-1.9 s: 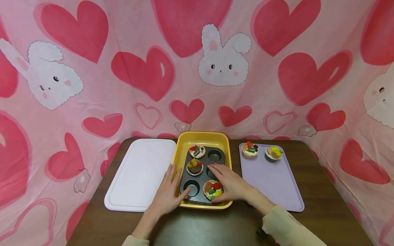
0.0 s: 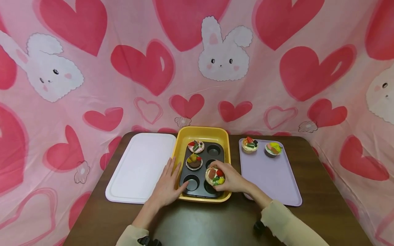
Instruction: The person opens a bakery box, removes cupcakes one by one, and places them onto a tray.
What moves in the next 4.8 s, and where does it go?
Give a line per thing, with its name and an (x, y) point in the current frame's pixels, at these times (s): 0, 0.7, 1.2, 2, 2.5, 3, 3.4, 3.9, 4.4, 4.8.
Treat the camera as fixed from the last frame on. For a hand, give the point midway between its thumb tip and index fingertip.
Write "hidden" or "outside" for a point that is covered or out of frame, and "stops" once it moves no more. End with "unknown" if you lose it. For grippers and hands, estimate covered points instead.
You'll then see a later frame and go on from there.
cream cupcake with red, yellow and green fruit: (215, 176) (219, 168) (223, 166) (223, 166) (225, 164) (231, 162) (236, 160) (242, 162) (246, 163) (252, 163)
right hand: (211, 179) (215, 168) (220, 165) (224, 166) (226, 165) (232, 162) (237, 161) (244, 164) (247, 164) (252, 164)

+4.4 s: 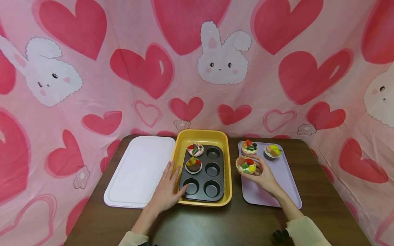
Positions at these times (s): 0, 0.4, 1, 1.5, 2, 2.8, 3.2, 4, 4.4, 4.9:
cream cupcake with red, yellow and green fruit: (246, 165) (252, 165) (262, 167) (271, 167) (277, 167) stops
right hand: (247, 166) (252, 166) (262, 167) (272, 166) (277, 167) (276, 169) (277, 170) (278, 170) (278, 169) (275, 166)

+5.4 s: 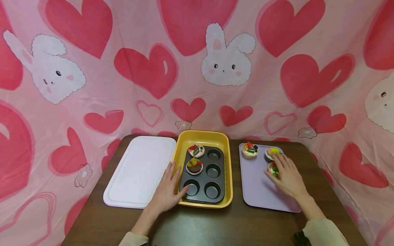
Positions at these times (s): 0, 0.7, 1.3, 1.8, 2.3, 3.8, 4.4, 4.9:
right hand: (270, 164) (260, 161) (253, 158) (246, 158) (237, 158) (210, 152) (203, 150) (196, 150)

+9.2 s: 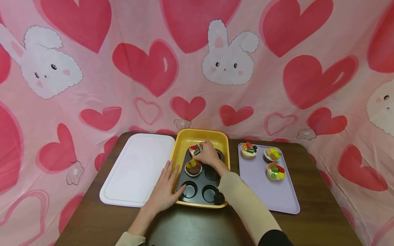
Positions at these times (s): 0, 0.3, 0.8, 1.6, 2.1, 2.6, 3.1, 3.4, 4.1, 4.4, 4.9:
pink frosted cupcake with strawberry and dark berries: (196, 150) (198, 146) (197, 147) (200, 145) (202, 144) (201, 144) (203, 144) (205, 143) (212, 144) (216, 144) (225, 145)
right hand: (195, 153) (196, 149) (196, 150) (198, 146) (200, 146) (200, 144) (202, 144) (205, 143) (212, 144) (217, 144) (226, 146)

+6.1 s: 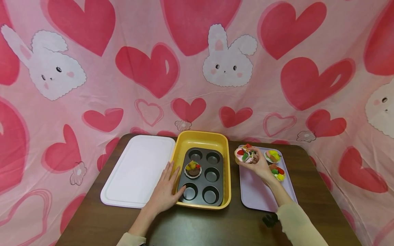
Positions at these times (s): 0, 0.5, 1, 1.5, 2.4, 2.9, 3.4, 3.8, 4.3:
pink frosted cupcake with strawberry and dark berries: (244, 155) (251, 162) (250, 164) (250, 166) stops
right hand: (245, 156) (252, 163) (252, 166) (252, 167) (252, 170) (253, 171) (253, 171) (252, 169) (252, 166)

